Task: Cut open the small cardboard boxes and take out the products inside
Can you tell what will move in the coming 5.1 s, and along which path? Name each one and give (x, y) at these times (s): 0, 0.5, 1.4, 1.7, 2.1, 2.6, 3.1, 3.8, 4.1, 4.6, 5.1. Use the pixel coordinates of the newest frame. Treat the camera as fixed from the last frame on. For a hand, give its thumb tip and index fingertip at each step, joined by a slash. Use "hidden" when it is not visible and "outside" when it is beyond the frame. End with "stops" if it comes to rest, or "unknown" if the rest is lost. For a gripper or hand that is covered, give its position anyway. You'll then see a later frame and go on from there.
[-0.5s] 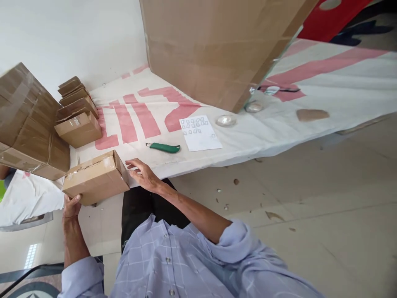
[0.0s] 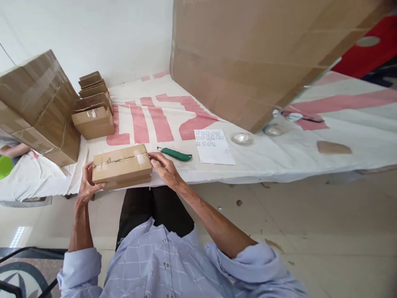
small cardboard box: (122, 167) (125, 171) (125, 176) (124, 174) (123, 172) (125, 170) (125, 168) (123, 162) (124, 164) (125, 167) (125, 168)
green utility knife: (176, 154) (166, 155) (124, 159) (121, 155) (132, 153) (172, 138) (168, 149) (162, 168) stops
left hand: (107, 184)/(94, 164) (109, 183)/(105, 172) (111, 180)/(108, 168) (110, 177)/(107, 166) (108, 175)/(105, 165) (110, 177)/(104, 162) (114, 184)/(103, 160) (115, 178)/(102, 153) (116, 178)/(103, 154) (117, 178)/(108, 160) (119, 176)/(111, 162)
right hand: (149, 161)/(144, 156) (162, 158)/(161, 155) (124, 158)/(129, 158) (121, 156)/(129, 153) (135, 148)/(140, 148) (171, 141)/(171, 141) (149, 152)/(144, 150) (144, 147)/(139, 148) (142, 149)/(138, 151) (110, 164)/(108, 166) (107, 164)/(106, 167)

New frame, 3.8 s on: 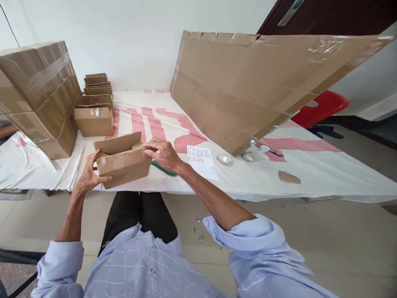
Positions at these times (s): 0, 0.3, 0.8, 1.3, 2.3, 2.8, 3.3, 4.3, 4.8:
small cardboard box: (123, 162) (123, 164) (124, 167) (124, 168) (122, 170) (123, 170) (119, 162) (123, 167) (127, 163)
left hand: (113, 176)/(102, 150) (113, 177)/(103, 151) (115, 176)/(107, 158) (117, 175)/(110, 161) (116, 174)/(114, 167) (116, 175)/(113, 162) (112, 166)/(105, 162) (116, 173)/(111, 160) (115, 173)/(112, 167)
right hand: (146, 151)/(141, 151) (144, 152)/(139, 153) (110, 162)/(108, 163) (107, 161)/(104, 164) (102, 163)/(104, 170) (101, 158)/(104, 163) (97, 153)/(100, 155) (102, 158)/(106, 164) (102, 145)/(106, 146)

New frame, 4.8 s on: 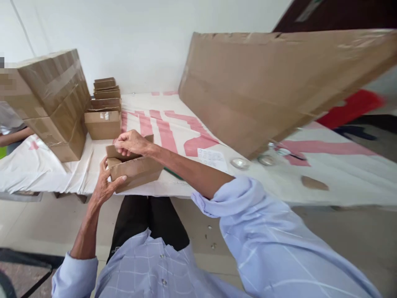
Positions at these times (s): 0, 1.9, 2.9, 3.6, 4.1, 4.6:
small cardboard box: (135, 166) (130, 160) (132, 163) (134, 166) (136, 168) (135, 169)
left hand: (125, 177)/(120, 171) (122, 166)/(113, 158) (107, 152)/(113, 157) (123, 181)/(112, 151) (122, 184)/(110, 151) (123, 187)/(110, 152)
right hand: (110, 149)/(115, 150) (237, 159)/(232, 158) (231, 161)/(232, 160) (218, 152)/(219, 147) (135, 169)/(134, 165) (141, 172)/(140, 167)

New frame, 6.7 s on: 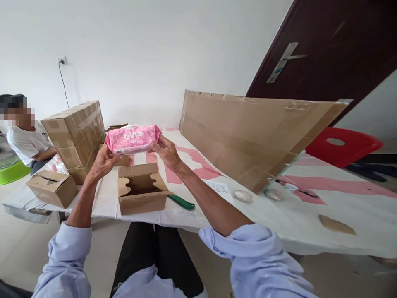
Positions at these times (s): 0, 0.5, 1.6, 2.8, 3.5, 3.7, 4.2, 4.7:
small cardboard box: (141, 190) (141, 190) (141, 190) (144, 188) (146, 187) (146, 186) (147, 187) (145, 199)
pink pack of wipes: (133, 139) (136, 149) (134, 144) (115, 160) (117, 166) stops
left hand: (126, 157)/(120, 144) (130, 158)/(127, 151) (123, 147)/(126, 145) (110, 164)/(106, 155) (111, 170)/(109, 163) (111, 168)/(109, 162) (121, 205)/(119, 182) (130, 212)/(124, 186)
right hand: (148, 143)/(143, 137) (146, 144)/(144, 152) (147, 142)/(143, 142) (151, 175)/(153, 173) (153, 175)/(157, 181) (153, 175)/(156, 179) (154, 175)/(157, 179) (156, 182)/(159, 186)

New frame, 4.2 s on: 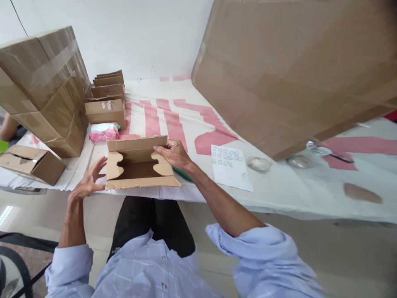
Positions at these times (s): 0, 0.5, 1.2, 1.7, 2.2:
small cardboard box: (140, 165) (138, 181) (94, 157) (115, 163) (106, 150)
left hand: (110, 185)/(107, 156) (121, 194)/(112, 162) (91, 183)/(94, 167) (101, 178)/(96, 168) (110, 170)/(105, 173)
right hand: (150, 147)/(154, 151) (153, 157)/(156, 161) (157, 167)/(146, 147) (136, 184)/(138, 158) (125, 169)/(126, 151)

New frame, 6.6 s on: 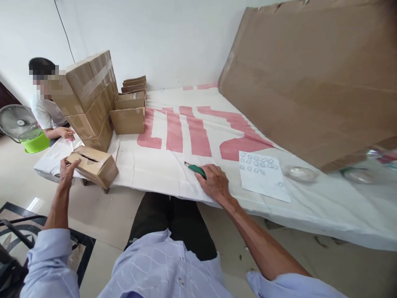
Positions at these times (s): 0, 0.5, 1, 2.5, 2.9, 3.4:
green utility knife: (197, 170) (197, 168) (214, 180) hidden hidden hidden
small cardboard box with torn seam: (92, 166) (140, 170) (150, 171) (154, 168) stops
left hand: (80, 158)/(71, 158) (128, 170)/(116, 159) (134, 186)/(134, 163) (159, 185)/(148, 154) stops
right hand: (197, 173)/(197, 172) (197, 172)/(196, 170) (176, 167)/(173, 158) (154, 158)/(153, 162) (153, 157)/(153, 161) (151, 154)/(151, 157)

